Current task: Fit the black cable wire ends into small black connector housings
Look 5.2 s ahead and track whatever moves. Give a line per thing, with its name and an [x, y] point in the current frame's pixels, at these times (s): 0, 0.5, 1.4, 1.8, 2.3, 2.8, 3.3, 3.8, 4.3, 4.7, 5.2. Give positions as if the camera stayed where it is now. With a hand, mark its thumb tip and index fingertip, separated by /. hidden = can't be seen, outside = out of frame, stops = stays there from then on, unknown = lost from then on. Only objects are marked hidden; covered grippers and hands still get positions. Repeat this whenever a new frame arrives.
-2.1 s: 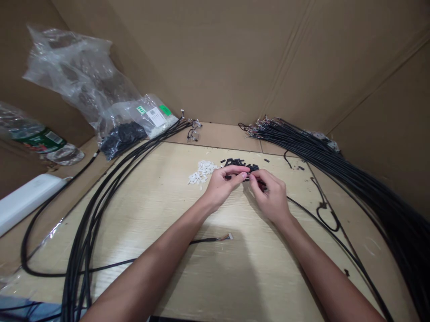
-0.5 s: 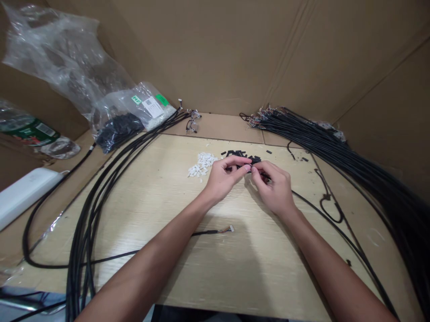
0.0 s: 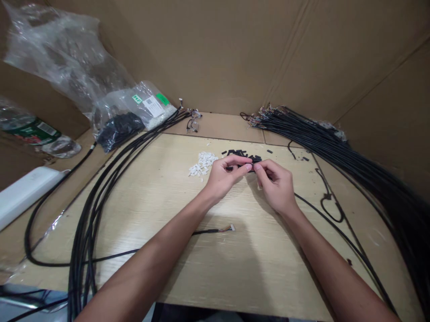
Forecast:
right hand: [255, 165]/[253, 174] [254, 167]/[254, 175] [254, 167]/[253, 177] [252, 168]/[252, 177] [252, 168]/[252, 178] [253, 168]/[252, 177] [252, 169]/[253, 180] [252, 168]/[252, 179] [251, 170]/[249, 180] [251, 169]/[248, 178] [252, 169]/[255, 162]

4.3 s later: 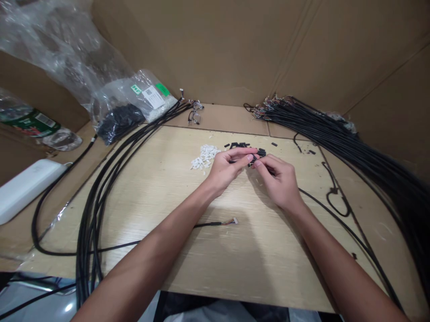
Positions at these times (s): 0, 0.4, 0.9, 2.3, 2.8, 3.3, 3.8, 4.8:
small black connector housing: [254, 157] [255, 157] [258, 158] [255, 154] [242, 149] [241, 150] [236, 151] [247, 155]
left hand: [260, 157]/[258, 152] [260, 158]/[260, 153] [257, 158]/[258, 155] [262, 155]/[253, 159] [238, 156]/[238, 148] [246, 146]/[243, 151] [235, 148]/[231, 146] [251, 154]/[247, 155]
right hand: [255, 163]/[253, 173] [255, 162]/[251, 171] [256, 162]/[260, 154] [256, 162]/[255, 170] [255, 161]/[253, 160] [257, 162]/[252, 164] stops

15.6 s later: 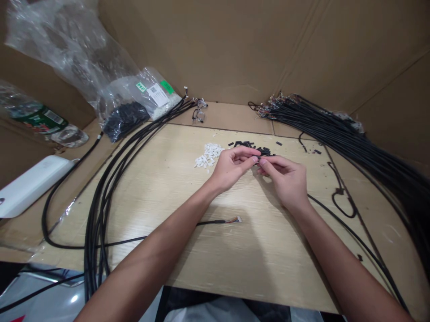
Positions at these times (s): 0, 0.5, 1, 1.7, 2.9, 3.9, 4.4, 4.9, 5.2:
black cable with wire ends: [338, 219] [337, 218] [337, 218] [347, 230] [270, 161] [337, 229] [336, 219] [325, 208] [324, 204]
left hand: [262, 160]/[260, 156] [259, 160]/[263, 158] [256, 160]/[261, 161] [261, 158]/[259, 160] [267, 156]/[258, 163] [231, 142]/[227, 152] [224, 157]/[226, 160] [251, 166]/[249, 170] [254, 167]/[253, 166]
right hand: [259, 161]/[257, 162] [257, 161]/[258, 162] [257, 161]/[263, 157] [261, 169]/[262, 173] [256, 164]/[262, 165] [258, 163]/[252, 158] [258, 160]/[255, 158] [259, 148]/[255, 151] [262, 147]/[260, 150]

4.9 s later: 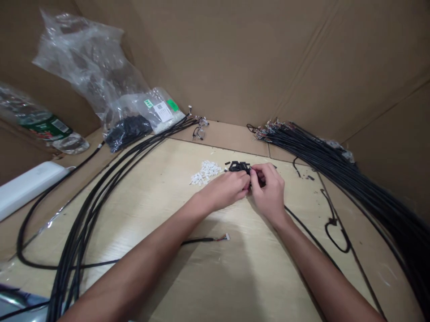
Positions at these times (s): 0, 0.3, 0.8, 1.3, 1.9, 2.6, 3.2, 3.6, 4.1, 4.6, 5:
black cable with wire ends: [316, 241] [315, 235] [321, 240] [315, 238] [318, 243] [328, 250] [313, 238] [319, 248] stops
left hand: [245, 188]/[243, 191] [248, 188]/[247, 187] [246, 172]/[244, 174] [250, 175]/[246, 174] [253, 177]/[249, 178] [254, 179]/[249, 180] [250, 178]/[246, 179] [247, 173]/[251, 174] [252, 174]/[254, 171] [255, 179]/[253, 172] [252, 174]/[251, 172]
right hand: [254, 171]/[250, 174] [257, 170]/[254, 173] [255, 177]/[253, 181] [251, 179]/[251, 182] [255, 176]/[254, 179] [252, 177]/[253, 181] [248, 180]/[244, 185] [251, 178]/[250, 182] [255, 178]/[255, 181] stops

